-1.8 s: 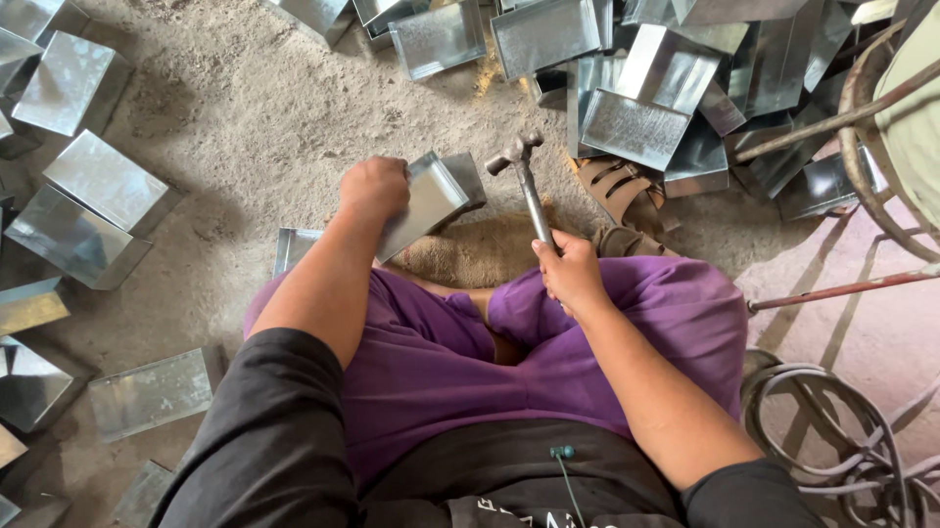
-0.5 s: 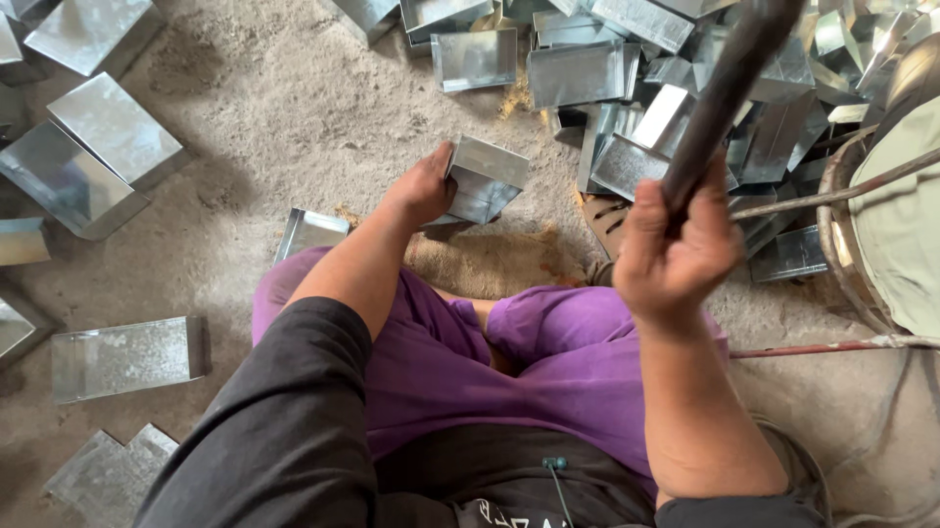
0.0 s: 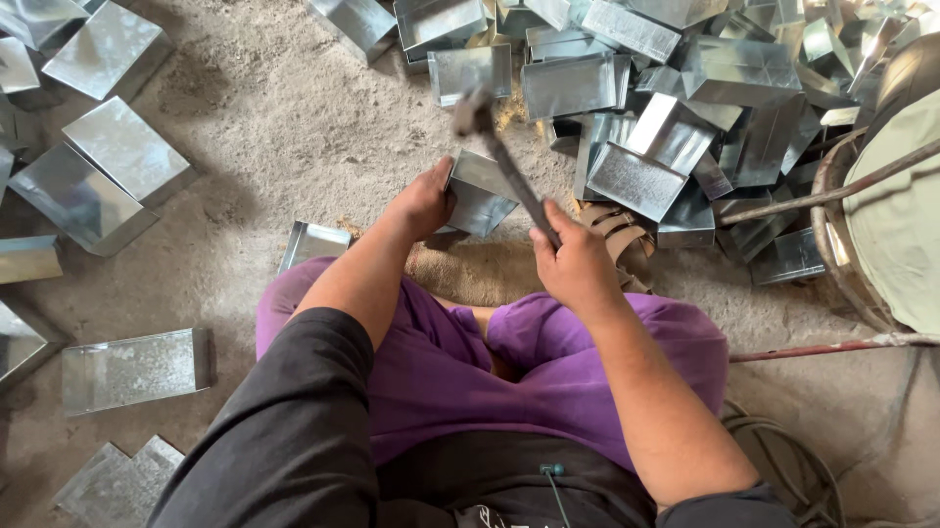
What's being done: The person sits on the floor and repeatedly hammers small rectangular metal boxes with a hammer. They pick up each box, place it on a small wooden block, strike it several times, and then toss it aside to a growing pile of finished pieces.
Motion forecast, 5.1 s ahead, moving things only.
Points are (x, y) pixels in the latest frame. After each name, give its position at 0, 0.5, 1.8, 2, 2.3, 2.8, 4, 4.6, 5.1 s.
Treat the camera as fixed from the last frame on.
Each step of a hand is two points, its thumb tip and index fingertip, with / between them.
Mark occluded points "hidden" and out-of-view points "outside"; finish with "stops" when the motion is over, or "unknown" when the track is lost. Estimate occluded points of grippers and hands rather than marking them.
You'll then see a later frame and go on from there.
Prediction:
ball-peen hammer: (510, 169) (579, 210) (540, 215) (546, 215) (535, 213) (537, 209) (554, 192) (573, 188) (537, 201)
rectangular sheet-metal box: (482, 194) (450, 198) (446, 191) (421, 203) (427, 197) (433, 184) (438, 196) (403, 200) (430, 194)
left hand: (449, 190)/(451, 166) (441, 173)/(447, 155) (438, 196)/(441, 146) (394, 207)/(414, 141) (416, 172)/(411, 173) (436, 233)/(424, 145) (426, 241)/(432, 161) (417, 191)/(378, 168) (444, 213)/(406, 146)
right hand: (532, 224)/(540, 195) (581, 265)/(585, 255) (544, 265)/(543, 251) (547, 266)/(546, 253) (542, 268)/(543, 254) (542, 263)/(549, 249) (555, 252)/(560, 244) (566, 258)/(564, 254) (541, 253)/(537, 257)

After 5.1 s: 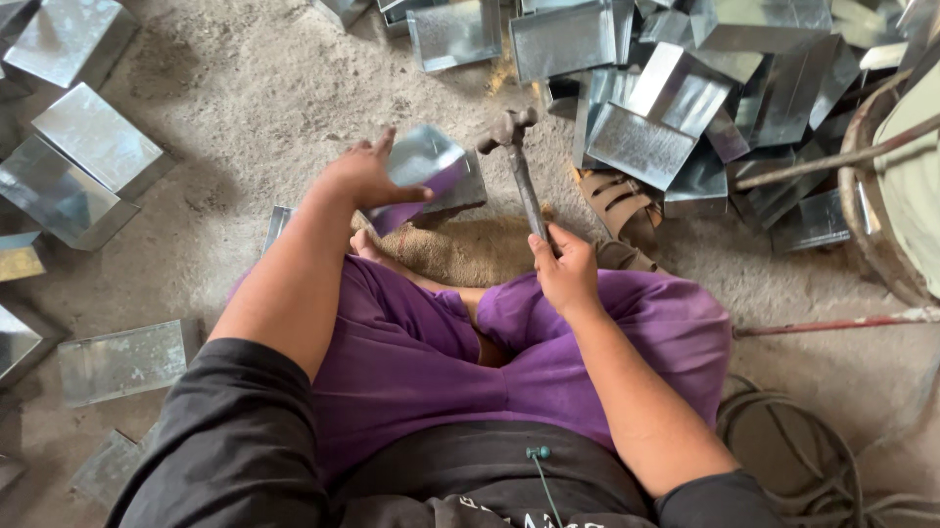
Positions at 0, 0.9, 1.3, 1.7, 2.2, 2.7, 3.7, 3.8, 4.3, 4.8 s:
ball-peen hammer: (524, 179) (692, 110) (556, 175) (560, 164) (506, 97) (479, 118) (525, 191) (518, 189) (510, 195) (502, 191)
rectangular sheet-metal box: (414, 176) (442, 168) (446, 164) (448, 165) (459, 157) (456, 151) (403, 199) (397, 198) (402, 171) (399, 133)
left hand: (428, 196)/(387, 126) (423, 158)/(429, 120) (423, 155)/(429, 126) (426, 157)/(432, 127) (429, 157)/(428, 131) (426, 157)/(424, 131) (393, 190)/(373, 180) (396, 195)/(369, 183) (386, 152)/(370, 161) (372, 137)/(354, 133)
right hand: (531, 235)/(528, 239) (651, 228)/(656, 217) (572, 245)/(577, 233) (569, 234)/(575, 212) (525, 176)/(527, 157) (506, 186)/(511, 168) (533, 251)/(534, 246) (530, 251)/(535, 236) (521, 252)/(523, 238) (520, 251)/(526, 229)

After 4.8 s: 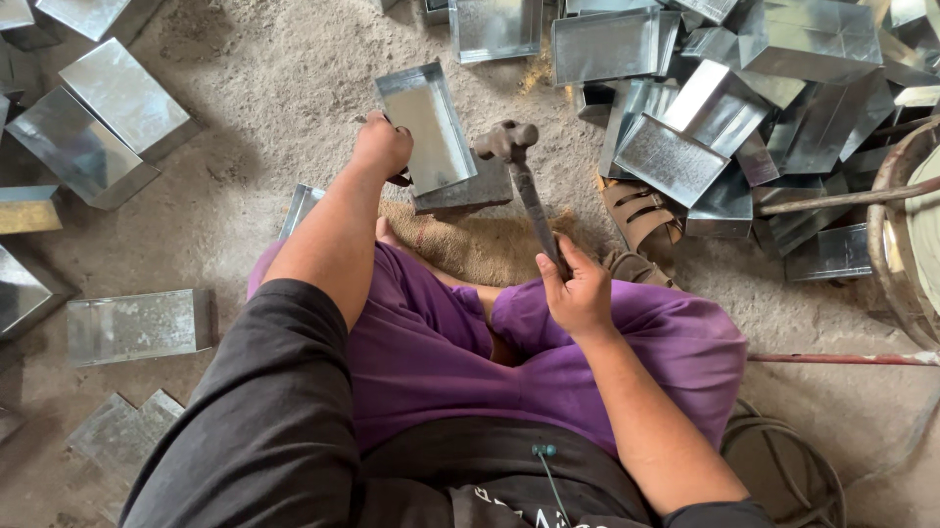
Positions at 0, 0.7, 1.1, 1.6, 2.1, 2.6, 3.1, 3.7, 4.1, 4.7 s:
ball-peen hammer: (527, 195) (521, 202) (514, 215) (501, 220) (515, 232) stops
rectangular sheet-metal box: (426, 128) (427, 136) (428, 140) (464, 178) (786, 73) hidden hidden hidden hidden hidden
rectangular sheet-metal box: (137, 326) (137, 326) (137, 326) (137, 326) (137, 326) (137, 326) (137, 326) (137, 326) (169, 327) (149, 350)
left hand: (400, 129)/(381, 123) (401, 133)/(388, 131) (398, 137)/(390, 127) (452, 168)/(438, 163) (469, 173)/(463, 166) (252, 219)/(230, 193) (255, 346)/(240, 308) (209, 361)/(196, 348) (247, 309)/(231, 301) (239, 271)/(222, 284)
right hand: (541, 257)/(550, 236) (535, 258)/(542, 236) (528, 264)/(536, 246) (506, 238)/(521, 217) (804, 136)/(759, 126) (617, 232)/(602, 209) (579, 239)/(568, 231) (564, 244)/(559, 232) (535, 264)/(536, 245) (540, 262)/(539, 248)

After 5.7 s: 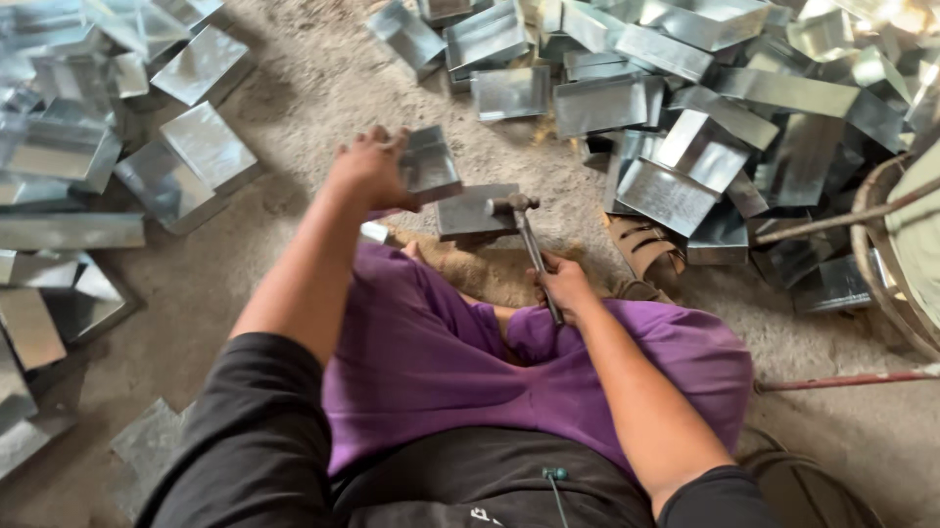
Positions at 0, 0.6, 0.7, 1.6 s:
ball-peen hammer: (532, 249) (584, 210) (534, 227) (541, 225)
rectangular sheet-metal box: (416, 170) (450, 196) stops
left hand: (420, 213)/(399, 127) (441, 238)/(452, 163) (441, 238)/(452, 162) (444, 247)/(458, 171)
right hand: (534, 273)/(538, 251) (571, 268)/(582, 242) (551, 274)/(558, 243) (551, 276)/(562, 256)

